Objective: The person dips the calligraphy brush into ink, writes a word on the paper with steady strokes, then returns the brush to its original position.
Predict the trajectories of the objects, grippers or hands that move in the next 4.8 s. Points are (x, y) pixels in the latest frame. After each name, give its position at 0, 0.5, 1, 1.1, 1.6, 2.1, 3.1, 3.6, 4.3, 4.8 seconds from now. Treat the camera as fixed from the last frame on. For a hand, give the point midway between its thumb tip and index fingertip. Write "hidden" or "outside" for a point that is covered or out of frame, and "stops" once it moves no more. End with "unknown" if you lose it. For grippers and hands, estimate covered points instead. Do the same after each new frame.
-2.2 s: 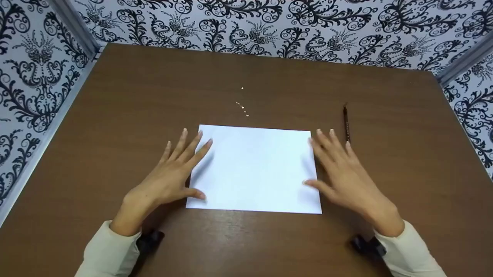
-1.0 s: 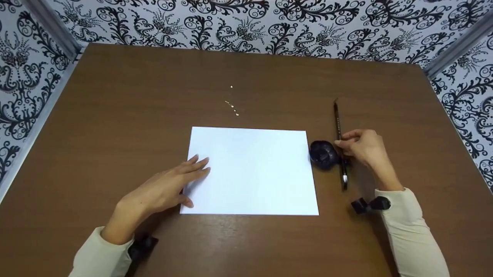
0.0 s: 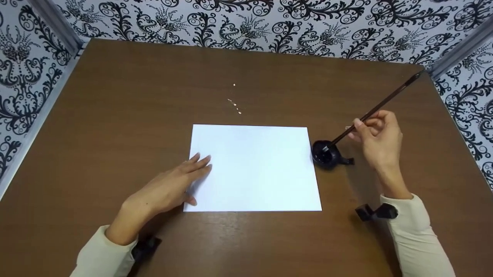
dark brown calligraphy brush: (371, 112) (371, 107) (358, 110) (358, 110) (374, 107) (365, 106) (330, 88) (273, 81) (233, 89) (232, 94)
right hand: (364, 122) (361, 120) (351, 123) (351, 123) (364, 117) (355, 118) (322, 92) (269, 91) (237, 97) (236, 101)

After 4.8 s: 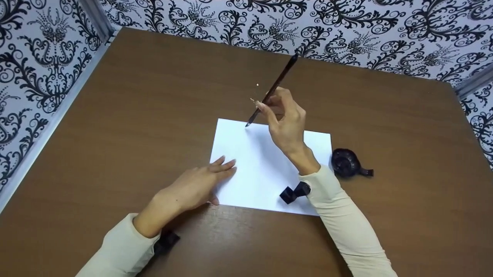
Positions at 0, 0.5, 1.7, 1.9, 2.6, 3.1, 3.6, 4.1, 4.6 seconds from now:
dark brown calligraphy brush: (272, 91) (271, 92) (260, 97) (258, 98) (260, 97) (269, 94) (267, 95) (264, 94) (261, 96)
right hand: (264, 100) (262, 102) (253, 108) (251, 109) (253, 109) (260, 105) (259, 105) stops

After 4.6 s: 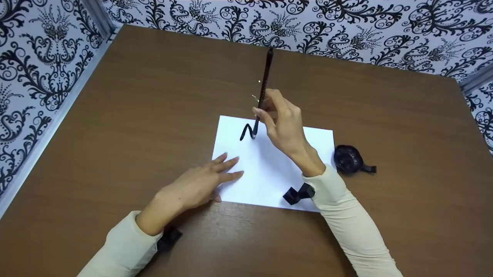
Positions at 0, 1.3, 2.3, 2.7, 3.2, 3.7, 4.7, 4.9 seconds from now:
dark brown calligraphy brush: (263, 92) (271, 90) (278, 85) (288, 81) (297, 91) (296, 92) (292, 91) (290, 92)
right hand: (258, 104) (265, 100) (272, 95) (281, 91) (287, 101) (287, 102) stops

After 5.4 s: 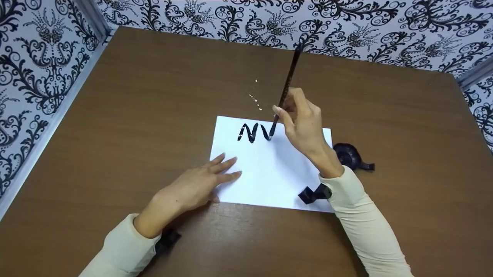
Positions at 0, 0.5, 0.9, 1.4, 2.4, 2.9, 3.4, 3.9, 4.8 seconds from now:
dark brown calligraphy brush: (285, 92) (284, 93) (286, 92) (294, 89) (306, 84) (330, 92) (325, 94) (323, 94) (317, 94)
right hand: (280, 103) (279, 106) (280, 105) (288, 100) (299, 94) (317, 101) (313, 102) (311, 103) (306, 104)

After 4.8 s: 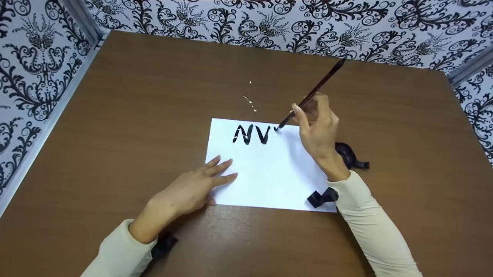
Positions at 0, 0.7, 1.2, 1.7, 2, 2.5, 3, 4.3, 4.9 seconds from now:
dark brown calligraphy brush: (310, 95) (305, 97) (300, 100) (310, 96) (321, 91) (319, 93) (315, 94) (304, 99) (323, 90)
right hand: (300, 105) (295, 108) (293, 112) (302, 107) (311, 101) (309, 102) (306, 103) (300, 110) (311, 101)

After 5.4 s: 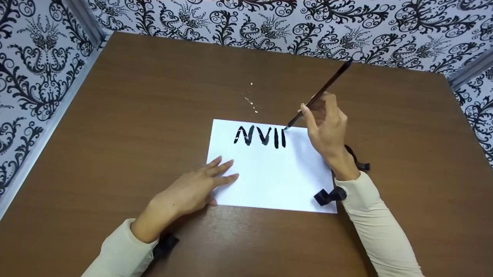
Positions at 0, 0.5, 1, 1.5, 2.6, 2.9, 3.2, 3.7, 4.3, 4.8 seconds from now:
dark brown calligraphy brush: (318, 95) (316, 95) (316, 95) (312, 96) (299, 102) (320, 99) (352, 97) (343, 100) (339, 103) (337, 103)
right hand: (308, 104) (308, 104) (311, 104) (307, 107) (293, 115) (310, 110) (337, 107) (331, 110) (327, 111) (325, 112)

